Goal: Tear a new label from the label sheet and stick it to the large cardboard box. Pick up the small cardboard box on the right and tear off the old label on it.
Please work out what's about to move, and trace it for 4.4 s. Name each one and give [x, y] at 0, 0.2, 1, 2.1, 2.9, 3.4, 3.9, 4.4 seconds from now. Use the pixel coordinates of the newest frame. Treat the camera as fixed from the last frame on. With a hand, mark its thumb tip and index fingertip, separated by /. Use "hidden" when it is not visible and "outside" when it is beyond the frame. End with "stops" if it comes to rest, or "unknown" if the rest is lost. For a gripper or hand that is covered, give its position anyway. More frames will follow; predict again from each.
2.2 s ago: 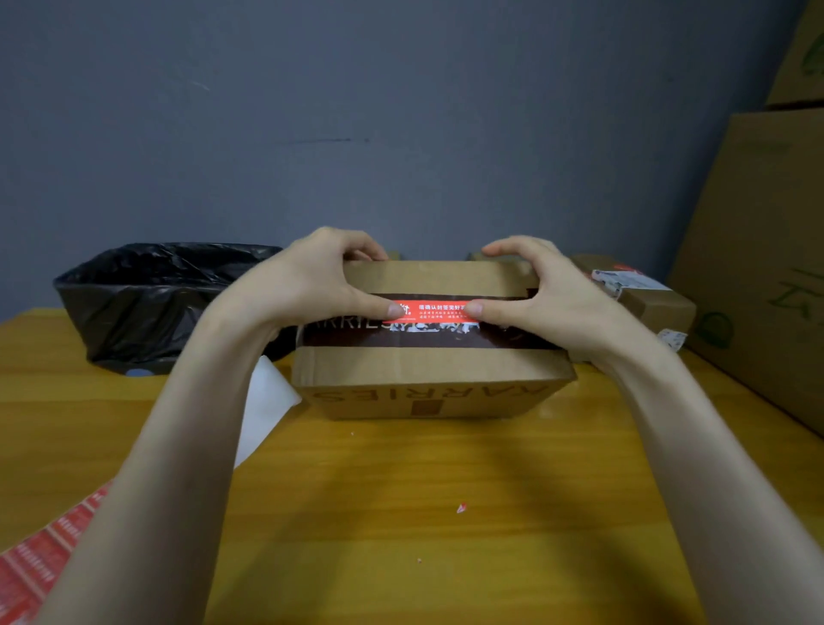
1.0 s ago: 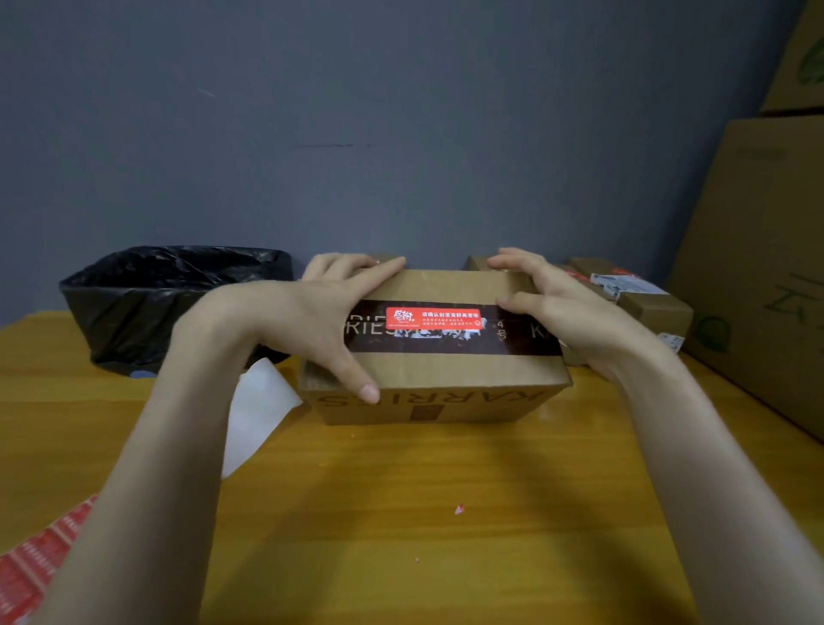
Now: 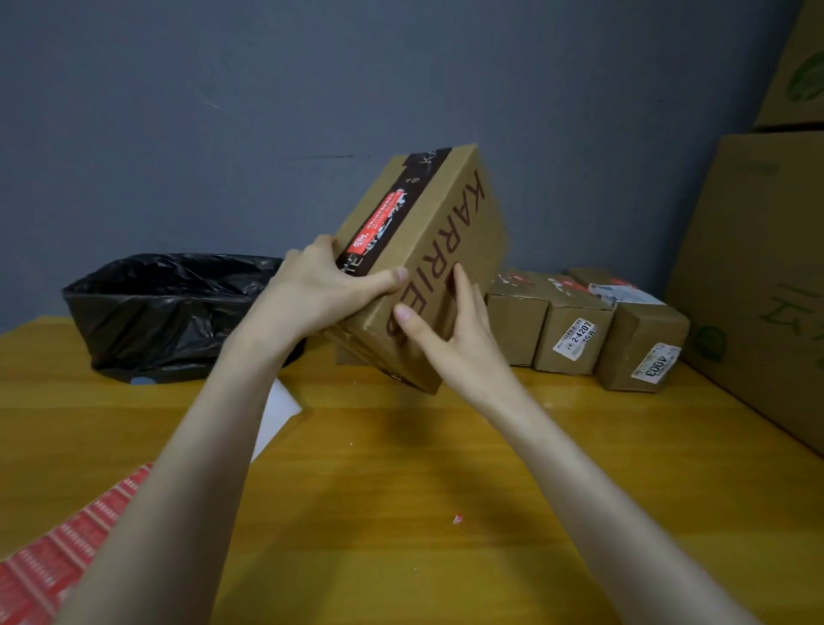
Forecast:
large cardboard box with dark tape: [415, 264] [420, 264] [452, 319] [433, 311] [443, 311] [439, 302] stops
left hand: [417, 267]/[357, 250] [431, 263]/[368, 245] [446, 315]/[417, 255] [370, 332]/[379, 286] [380, 307]/[379, 250] [528, 304]/[534, 280] [536, 290]/[499, 278] [530, 275]/[501, 269]
right hand: [396, 306]/[453, 256] [413, 285]/[465, 240] [489, 291]/[469, 292] [386, 328]/[419, 272] [429, 273]/[433, 255] [554, 305]/[536, 289] [542, 297]/[536, 285] [546, 291]/[542, 282]

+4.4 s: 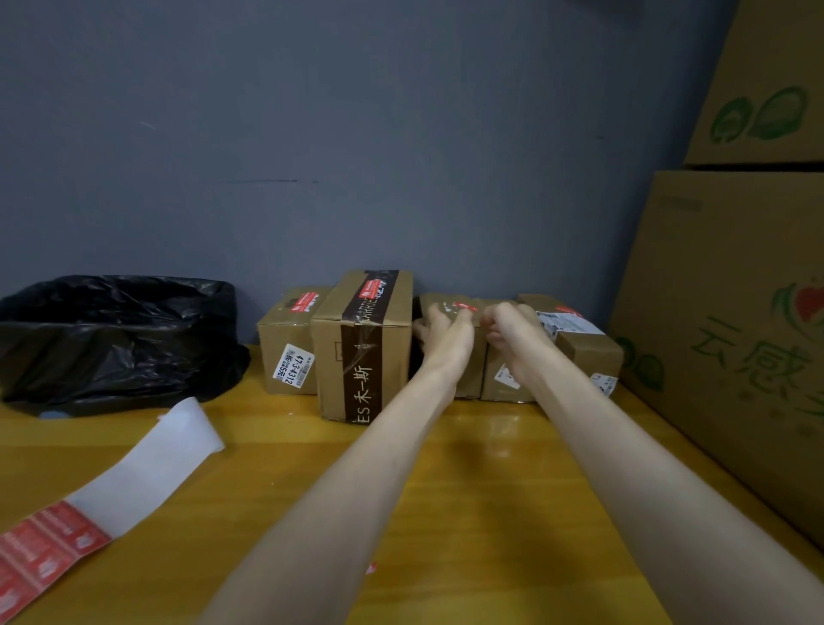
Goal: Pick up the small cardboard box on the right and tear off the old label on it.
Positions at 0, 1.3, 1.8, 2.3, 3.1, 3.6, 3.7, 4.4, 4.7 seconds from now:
small cardboard box with white and blue shipping label: [453, 345] [406, 346] [342, 484] [333, 477] [358, 430] [335, 452] stops
red label sticker: hidden [285, 454] [285, 454] [285, 454] [285, 454] [285, 454] [285, 454] [267, 459] [266, 460]
left hand: [465, 306]/[440, 297] [405, 255]/[384, 253] [300, 360]/[310, 377] [291, 383]/[314, 377] [343, 419]/[344, 348] [284, 459]/[321, 357] [275, 461]/[313, 364] [336, 384]/[352, 365] [335, 386]/[351, 366]
right hand: [482, 321]/[481, 311] [446, 298]/[447, 260] [192, 512]/[221, 398] [310, 414]/[340, 343] [357, 448]/[383, 341] [355, 379]/[344, 377] [350, 387]/[337, 382] [331, 392]/[326, 395] [330, 387]/[328, 395]

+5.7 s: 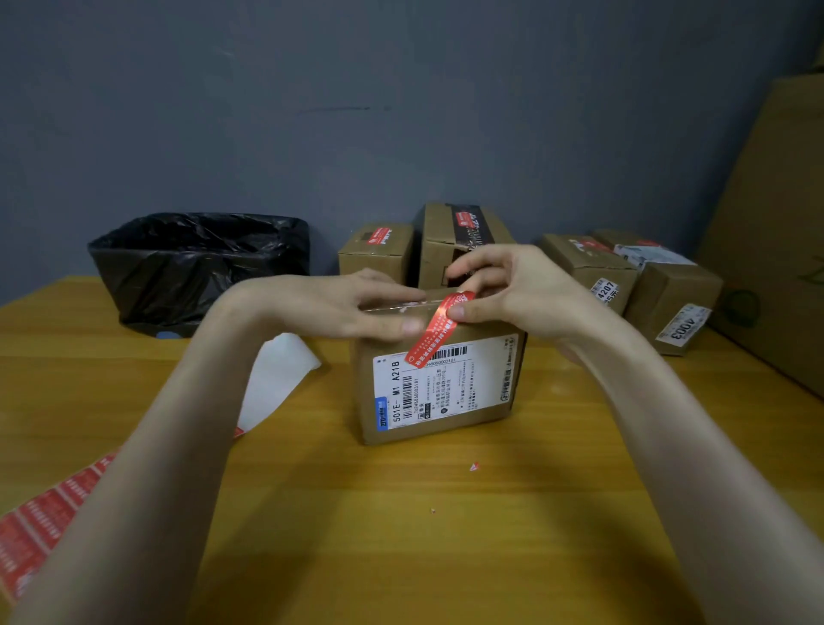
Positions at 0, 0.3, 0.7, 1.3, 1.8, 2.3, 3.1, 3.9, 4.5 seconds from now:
red label sticker: [438, 329] [434, 325] [419, 303] [420, 301] [490, 238] [454, 271] [456, 259] [456, 250] [438, 257]
left hand: [438, 326]/[439, 300] [408, 349]/[430, 298] [402, 314]/[419, 307] [394, 311]/[415, 307] [383, 375]/[431, 301] [466, 247]/[457, 230] [449, 215]/[450, 226] [446, 224]/[437, 220] [408, 236]/[406, 241]
right hand: [441, 308]/[438, 272] [433, 308]/[435, 292] [428, 282]/[441, 287] [432, 288]/[447, 284] [478, 267]/[500, 225] [450, 272]/[450, 240] [471, 277]/[455, 238] [462, 274]/[468, 256] [469, 260]/[472, 256]

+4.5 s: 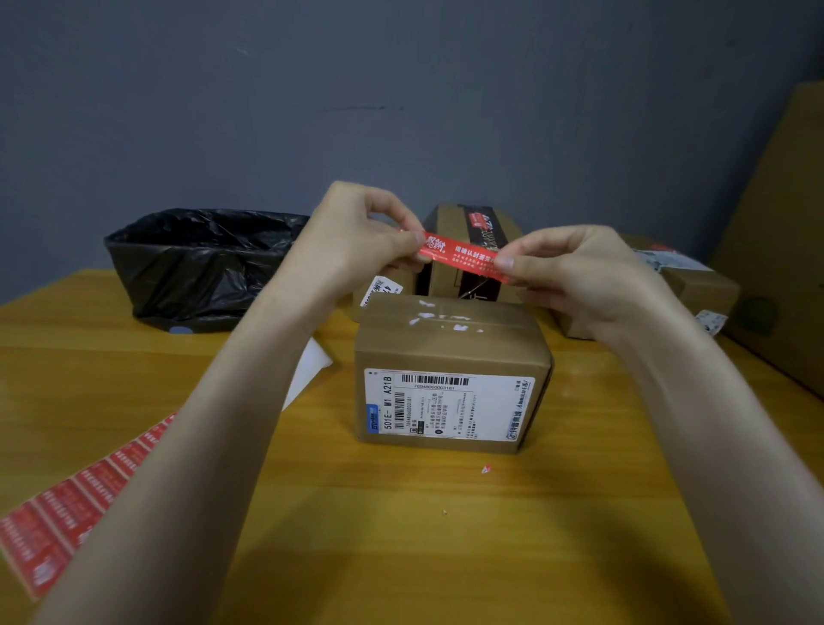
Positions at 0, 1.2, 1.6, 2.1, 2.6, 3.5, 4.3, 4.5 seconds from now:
red label sticker: [463, 258] [450, 313] stops
left hand: [425, 235]/[424, 241] [422, 297]/[414, 305] [422, 297]/[411, 307] [420, 302]/[411, 308] [416, 307]/[401, 307] [426, 295]/[402, 290] [438, 306]/[410, 300] [422, 313]/[406, 297]
right hand: [486, 261]/[489, 258] [468, 296]/[488, 290] [464, 297]/[484, 293] [460, 302]/[483, 290] [460, 310]/[488, 291] [467, 296]/[488, 283] [455, 309]/[483, 289] [478, 317]/[495, 294]

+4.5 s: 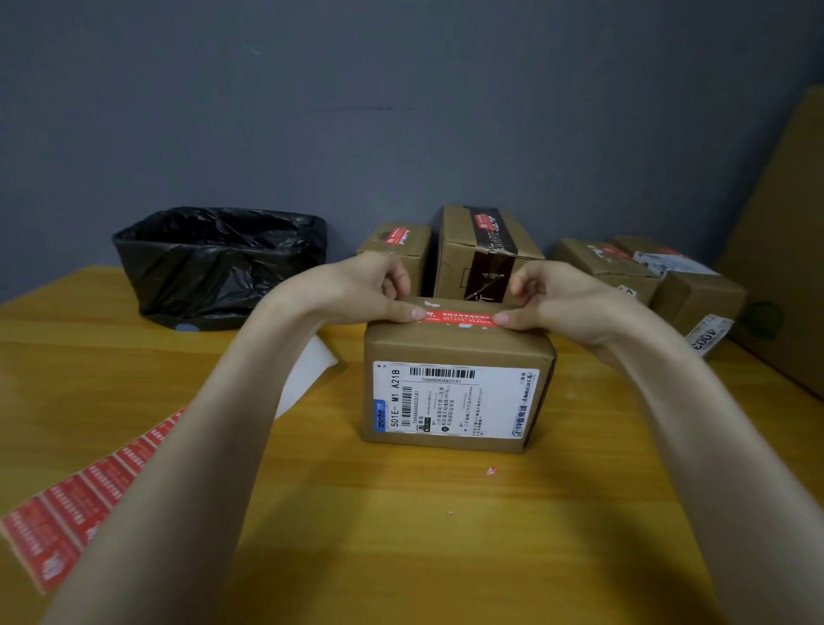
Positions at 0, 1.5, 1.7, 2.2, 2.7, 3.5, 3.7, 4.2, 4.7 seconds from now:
small cardboard box with white and blue shipping label: [457, 374] [457, 374] [457, 372] [476, 261] [473, 279] [464, 356] [469, 397] [450, 384] [449, 385]
red label sticker: [457, 318] [476, 316] [476, 316] hidden hidden hidden hidden hidden hidden
left hand: [429, 314]/[413, 297] [474, 311]/[454, 270] [481, 389]/[478, 290] [433, 324]/[438, 221] [390, 349]/[410, 263] [416, 366]/[418, 310] [408, 410]/[417, 351] [423, 406]/[444, 312] [421, 406]/[444, 311]
right hand: [485, 319]/[502, 295] [501, 280]/[520, 287] [509, 276]/[526, 279] [595, 180]/[548, 208] [517, 344]/[511, 213] [492, 350]/[474, 287] [514, 408]/[470, 320] [484, 361]/[463, 332] [480, 347]/[482, 347]

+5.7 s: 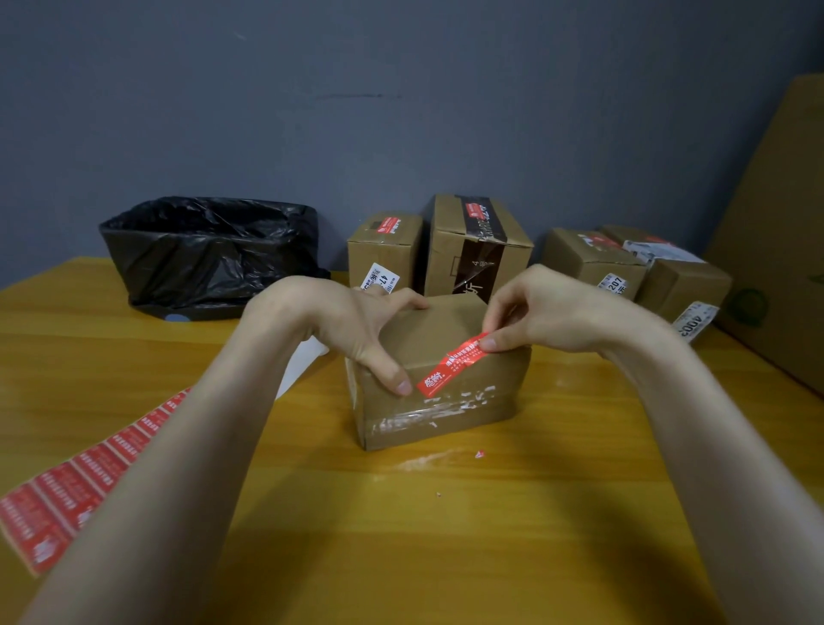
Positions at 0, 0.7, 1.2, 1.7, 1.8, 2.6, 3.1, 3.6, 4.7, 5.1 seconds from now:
red label sticker: [455, 363] [456, 362] [457, 366] [454, 377] [454, 378] [464, 410] [452, 276] [441, 251] [419, 231] [368, 203]
left hand: [409, 390]/[431, 300] [407, 390]/[430, 300] [407, 388]/[430, 299] [406, 387]/[429, 299] [406, 389]/[429, 299] [405, 390]/[430, 301] [460, 231]/[457, 263] [424, 266]/[436, 259] [410, 231]/[405, 191] [368, 213]/[351, 192]
right hand: [474, 344]/[477, 344] [469, 356]/[494, 336] [473, 365]/[499, 343] [469, 381]/[491, 357] [469, 385]/[490, 361] [466, 373]/[458, 353] [478, 276]/[490, 259] [467, 248]/[471, 238] [424, 239]/[438, 233] [380, 212]/[381, 203]

